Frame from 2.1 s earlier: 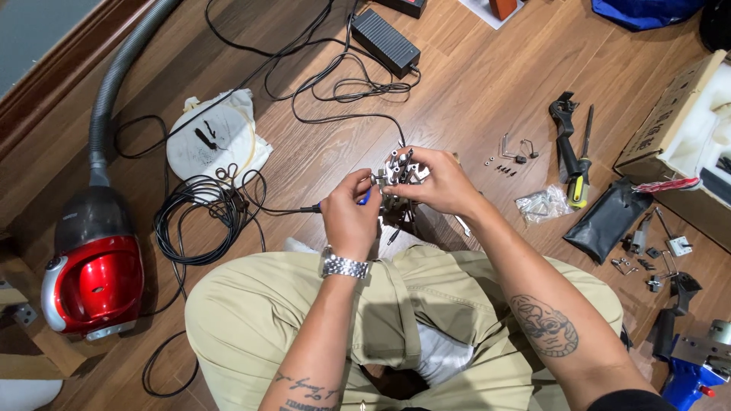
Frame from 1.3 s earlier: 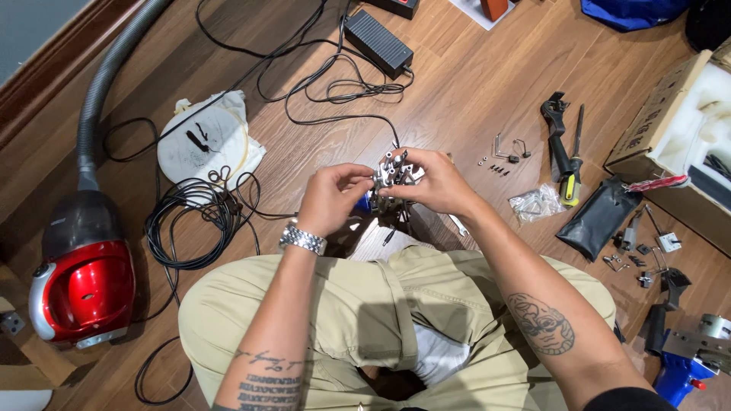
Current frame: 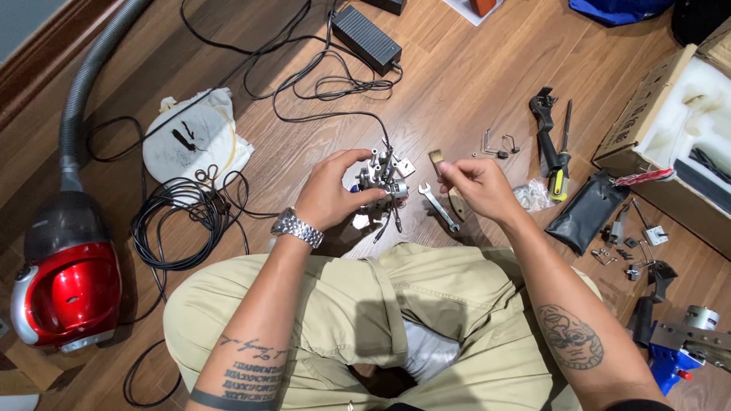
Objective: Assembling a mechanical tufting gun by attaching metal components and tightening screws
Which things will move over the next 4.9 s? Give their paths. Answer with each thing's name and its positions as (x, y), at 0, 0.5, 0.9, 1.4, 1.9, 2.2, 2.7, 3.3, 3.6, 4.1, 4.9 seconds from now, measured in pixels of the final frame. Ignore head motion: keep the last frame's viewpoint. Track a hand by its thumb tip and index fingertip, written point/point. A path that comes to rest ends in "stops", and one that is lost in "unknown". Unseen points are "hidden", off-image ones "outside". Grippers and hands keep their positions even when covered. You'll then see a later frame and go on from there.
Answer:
small metal nut: (475, 161) (475, 161) (475, 161) (458, 166) (441, 170) (379, 194) (371, 190) (363, 174) stops
left hand: (382, 195)/(370, 154) (337, 178)/(335, 181) (344, 150)/(341, 165) (343, 136)/(348, 154) (354, 156)/(358, 148) (371, 197)/(375, 192) (365, 189)/(367, 182) (365, 181)/(361, 168) (368, 182)/(363, 167) (368, 185)/(363, 166) (370, 184)/(357, 153)
right hand: (441, 166)/(437, 182) (457, 164)/(453, 156) (534, 149)/(533, 137) (487, 159)/(486, 163) (439, 178)/(441, 164) (383, 203)/(387, 190) (374, 202)/(375, 190) (418, 179)/(408, 154) (394, 194)/(392, 143) (385, 195)/(378, 155) (384, 194)/(376, 156)

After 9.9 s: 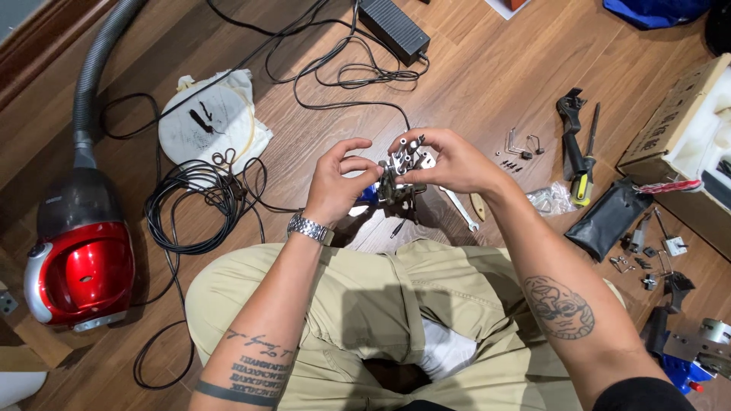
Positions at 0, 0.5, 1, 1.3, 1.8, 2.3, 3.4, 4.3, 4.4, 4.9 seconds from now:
metal tufting gun with blue handle and cord: (395, 178) (379, 165) (376, 166) (382, 166) stops
silver open-end wrench: (459, 208) (459, 208) (459, 208) (455, 197) (456, 198) (362, 185) (355, 191) (363, 201) (366, 200) (359, 204)
small metal nut: (382, 166) (365, 158) (362, 159) hidden hidden hidden hidden hidden hidden hidden
left hand: (379, 172)/(371, 145) (363, 164)/(349, 139) (359, 164)/(343, 139) (363, 164)/(352, 136) (369, 182)/(360, 152) (372, 182)/(356, 158) (344, 192)/(344, 188) stops
right hand: (400, 185)/(393, 153) (388, 168)/(370, 141) (402, 159)/(397, 123) (455, 211)/(461, 194) (449, 204)/(445, 201) (410, 176)/(400, 167) (398, 189)/(408, 189) (396, 203)/(403, 204) (395, 204)/(402, 205) (408, 193)/(425, 206)

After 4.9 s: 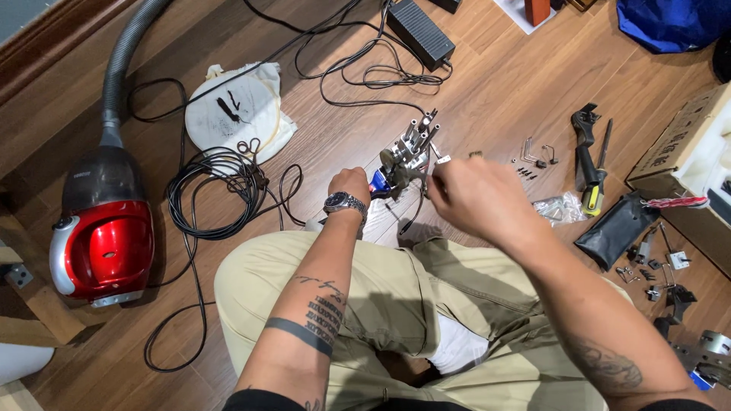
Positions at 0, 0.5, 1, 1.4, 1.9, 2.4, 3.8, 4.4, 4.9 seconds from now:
metal tufting gun with blue handle and cord: (400, 161) (397, 163) (395, 164) (394, 164) (394, 164) (396, 163) (398, 165) (415, 158) (414, 155)
silver open-end wrench: (423, 174) (410, 156) (401, 145) (399, 153) (402, 159) (407, 164) (459, 215) stops
black tufting needle on silver block: (442, 161) (442, 161) (442, 161) (442, 161) (442, 161) (442, 161) (442, 161) (442, 161) (463, 168)
left hand: (360, 187)/(359, 187) (361, 186)/(359, 186) (360, 186)/(358, 185) (362, 187)/(360, 185) (358, 187)/(357, 186) (361, 186)/(358, 185) (345, 167)/(347, 156) (408, 159)/(404, 130) (408, 155)/(408, 124)
right hand: (438, 185)/(452, 199) (427, 160)/(438, 164) (415, 145)/(425, 144) (415, 159)/(426, 159) (419, 165)/(422, 162) (420, 175)/(426, 174) (473, 221)/(471, 224) (455, 182)/(463, 177) (456, 186)/(472, 179)

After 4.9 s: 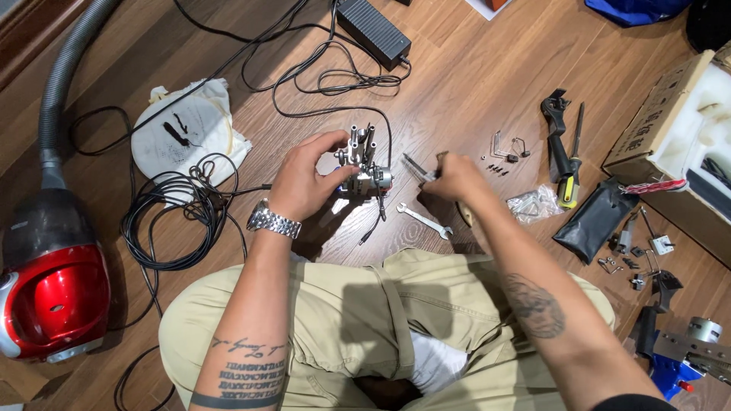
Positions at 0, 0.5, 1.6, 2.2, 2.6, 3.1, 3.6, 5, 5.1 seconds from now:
black tufting needle on silver block: (425, 174) (393, 126) (380, 135) (378, 139) (375, 140) (382, 136) stops
dark bolt with silver head: (383, 211) (383, 211) (383, 211) (383, 211) (383, 211) (383, 211) (383, 211) (385, 229) (390, 227)
left hand: (353, 172)/(350, 139) (356, 177)/(351, 146) (387, 155)/(384, 119) (384, 158)/(378, 125) stops
right hand: (422, 190)/(439, 181) (391, 153)/(394, 107) (384, 160)/(384, 130) (384, 168)/(381, 136) (380, 171)/(377, 141) (385, 161)/(376, 134) (389, 162)/(377, 131) (396, 227)/(381, 221) (398, 226)/(382, 219)

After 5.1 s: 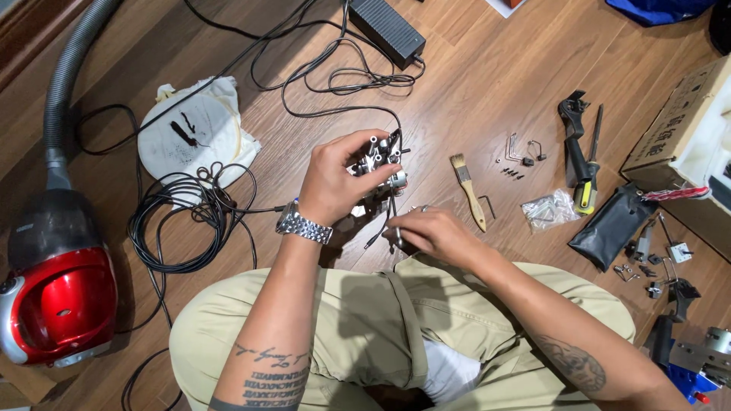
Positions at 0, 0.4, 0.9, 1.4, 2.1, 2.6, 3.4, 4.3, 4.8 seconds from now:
dark bolt with silver head: (397, 234) (415, 154) (410, 149) (408, 149) (403, 151) (401, 152) stops
left hand: (393, 172)/(387, 136) (395, 179)/(386, 136) (393, 177)/(387, 140) (390, 175)/(386, 138) (382, 177)/(377, 135) stops
right hand: (405, 233)/(389, 225) (405, 162)/(401, 143) (406, 156)/(402, 138) (404, 158)/(398, 141) (391, 159)/(387, 146) (407, 157)/(399, 139) (398, 160)/(402, 143) stops

